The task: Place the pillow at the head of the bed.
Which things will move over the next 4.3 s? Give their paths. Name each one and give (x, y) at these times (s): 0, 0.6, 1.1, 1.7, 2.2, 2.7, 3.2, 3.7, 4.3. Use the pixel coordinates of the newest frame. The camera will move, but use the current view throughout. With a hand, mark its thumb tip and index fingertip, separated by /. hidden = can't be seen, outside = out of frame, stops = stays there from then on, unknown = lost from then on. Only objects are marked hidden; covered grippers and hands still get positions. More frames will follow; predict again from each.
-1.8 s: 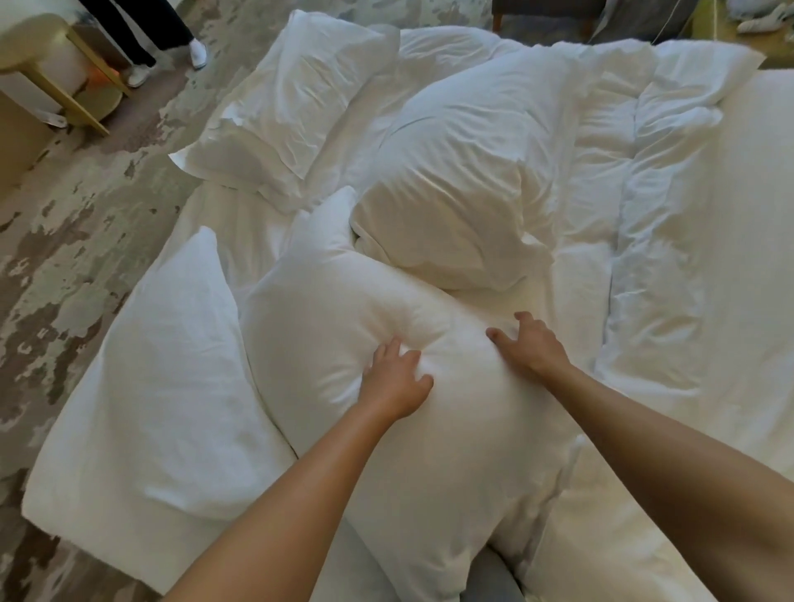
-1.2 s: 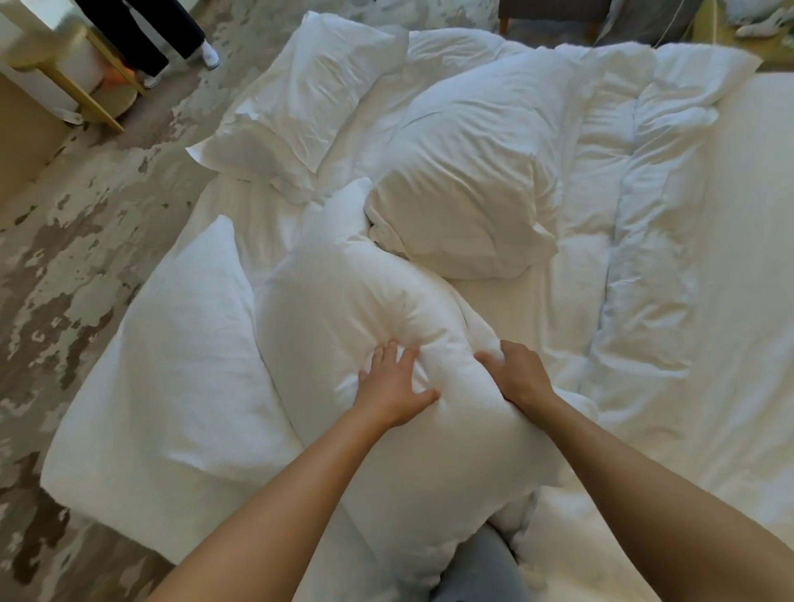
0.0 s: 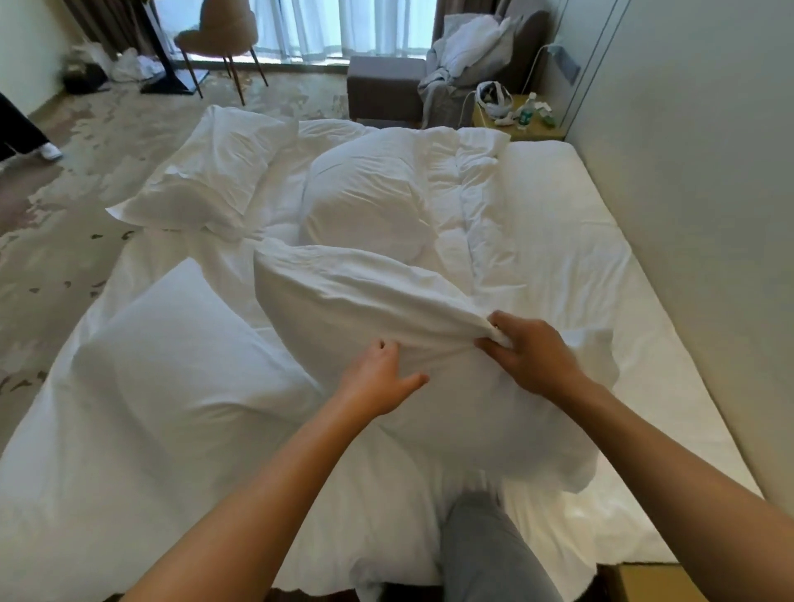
white pillow: (440, 366) (491, 370) (555, 371) (513, 361) (498, 373) (516, 368) (516, 367) (508, 367) (492, 358)
left hand: (428, 373)/(397, 341) (473, 360)/(451, 315) (496, 355)/(480, 315) (457, 323)/(450, 285) (456, 313)/(451, 315) (452, 294)/(446, 302) (448, 283)/(440, 299) (447, 272)/(434, 284) (435, 259)/(430, 273)
right hand: (481, 341)/(495, 338) (542, 375)/(562, 376) (625, 363)/(651, 364) (560, 327)/(570, 340) (599, 373)/(612, 386) (646, 355)/(650, 366) (642, 347)/(644, 345) (648, 350)/(652, 362) (658, 354)/(649, 369)

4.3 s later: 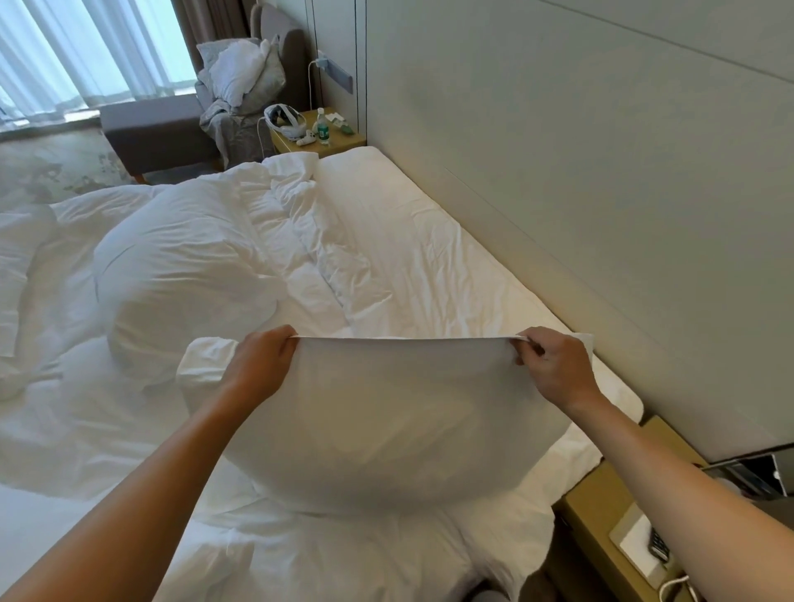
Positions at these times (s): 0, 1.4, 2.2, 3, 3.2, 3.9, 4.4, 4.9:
white pillow: (391, 420) (694, 348) (611, 314) (602, 308) (604, 304) (603, 307) (602, 307) (602, 275)
left hand: (289, 337)/(289, 354) (603, 211)/(594, 219) (555, 225)/(547, 234) (544, 235)/(537, 245) (542, 227)/(536, 237) (552, 227)/(544, 237) (543, 225)/(533, 238) (540, 172)/(532, 187)
right hand: (521, 339)/(520, 355) outside (731, 318)/(731, 339) (725, 297)/(730, 315) (724, 294)/(739, 309) (730, 305)/(740, 316) (718, 302)/(720, 319) (709, 257)/(704, 275)

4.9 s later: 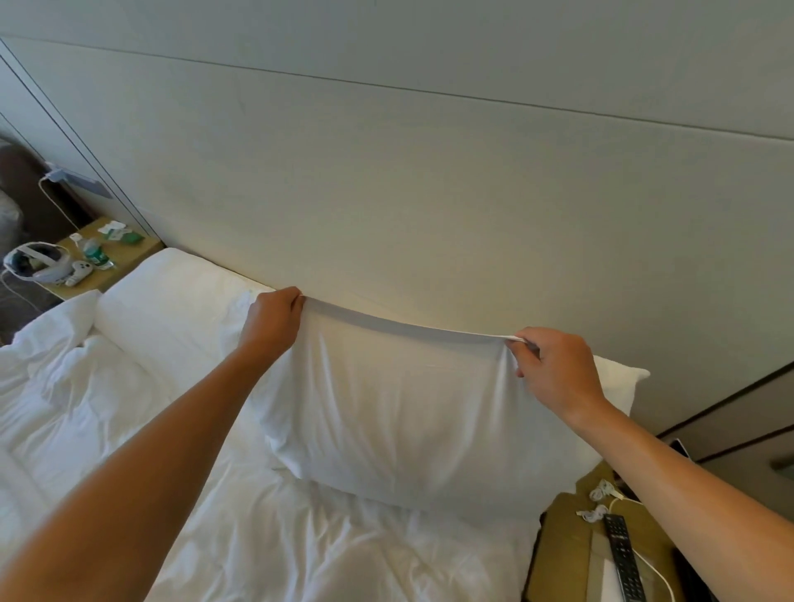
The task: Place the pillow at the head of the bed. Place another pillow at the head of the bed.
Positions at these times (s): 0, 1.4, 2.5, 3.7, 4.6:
white pillow: (416, 410) (416, 342) (383, 331) stops
left hand: (292, 294)/(293, 316) (407, 376)/(380, 352) outside unknown
right hand: (516, 338)/(521, 364) (481, 362)/(475, 326) (568, 589)/(557, 583) outside outside

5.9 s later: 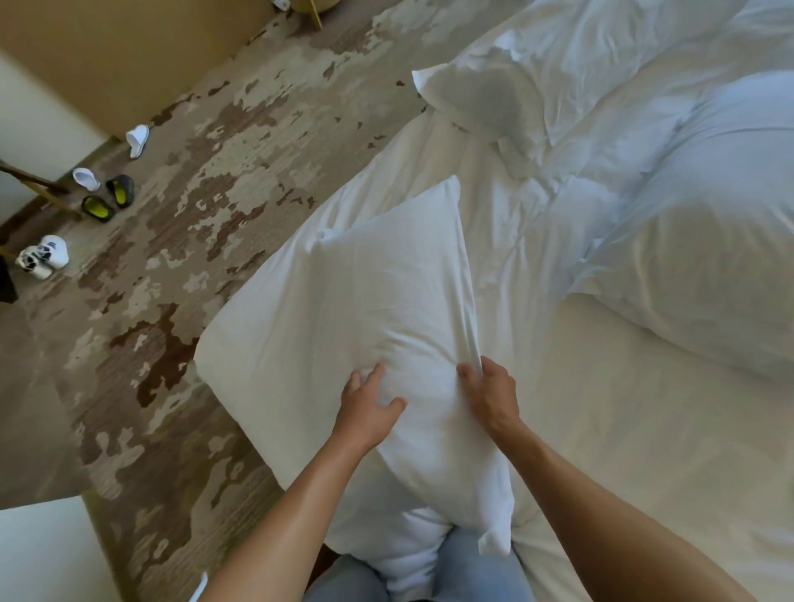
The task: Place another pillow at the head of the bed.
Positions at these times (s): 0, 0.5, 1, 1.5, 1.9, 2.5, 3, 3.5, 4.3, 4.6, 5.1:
white pillow: (403, 348) (406, 356) (427, 455) outside outside outside outside outside outside outside outside
left hand: (404, 397)/(379, 362) (346, 433)/(330, 375) (318, 461)/(338, 397) outside outside outside outside outside outside outside unknown
right hand: (466, 365)/(465, 381) (379, 378)/(382, 404) (379, 563)/(394, 594) outside outside outside outside outside outside unknown

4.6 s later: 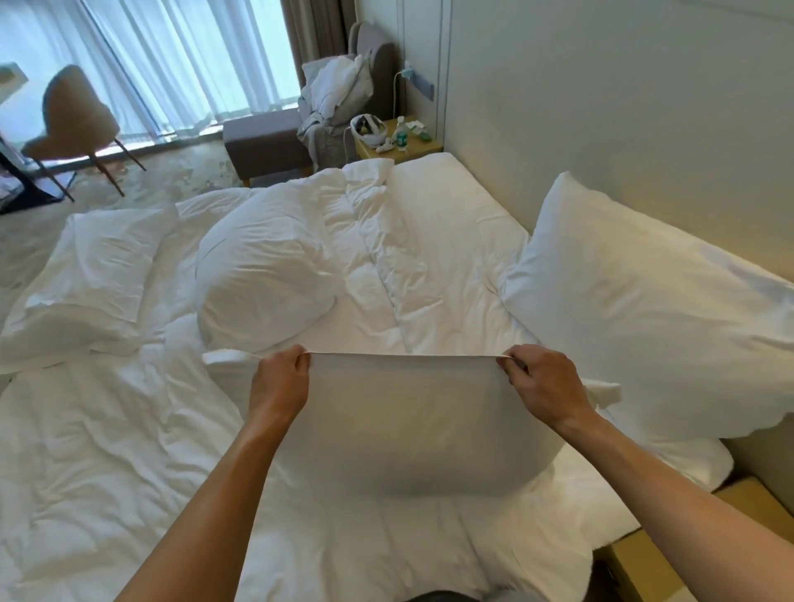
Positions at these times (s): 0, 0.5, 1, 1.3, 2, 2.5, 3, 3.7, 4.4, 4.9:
white pillow: (409, 422) (559, 367) (654, 378) (651, 355) (613, 309) (576, 308) (533, 322) (568, 307) (586, 294) (580, 286)
left hand: (300, 352)/(306, 372) (446, 285)/(451, 303) (559, 269)/(555, 285) (570, 280)/(569, 294) (534, 241)/(535, 253) (530, 317)/(512, 289) (493, 338)/(478, 320) (555, 342)/(512, 327) (573, 338)/(537, 324) (570, 323)/(534, 305)
right hand: (502, 358)/(505, 372) (680, 362)/(669, 370) (776, 405)/(770, 433) (736, 410)/(732, 431) (674, 347)/(664, 360) (574, 336)/(600, 313) (540, 321)/(547, 325) (570, 301)/(581, 312) (588, 312)/(597, 313) (575, 282)/(576, 288)

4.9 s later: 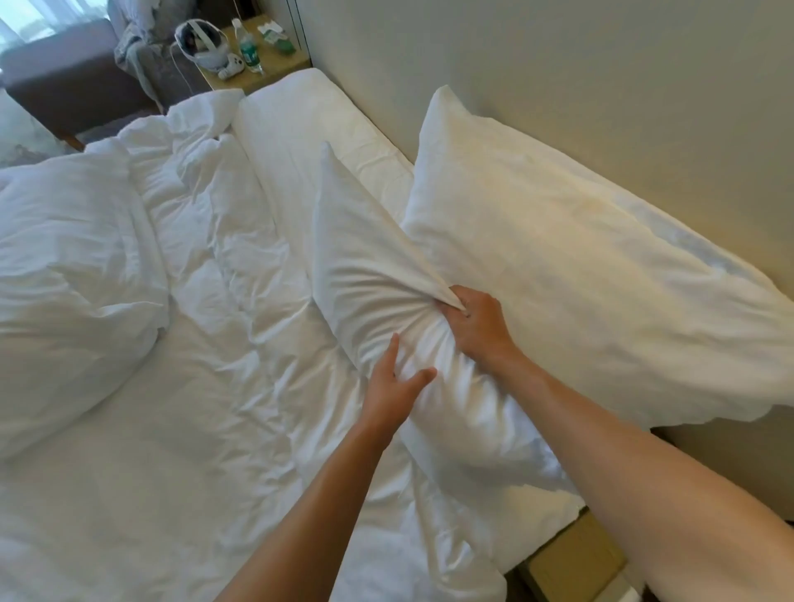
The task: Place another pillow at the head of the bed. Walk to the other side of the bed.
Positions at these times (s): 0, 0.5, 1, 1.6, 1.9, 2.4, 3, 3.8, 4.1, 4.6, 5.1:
white pillow: (422, 341) (468, 335) (442, 366) outside hidden hidden hidden hidden hidden hidden hidden
left hand: (435, 367)/(393, 331) (483, 394)/(444, 359) (430, 429)/(412, 413) outside unknown
right hand: (439, 298)/(439, 310) (528, 319)/(535, 326) (501, 393)/(510, 353) outside outside unknown

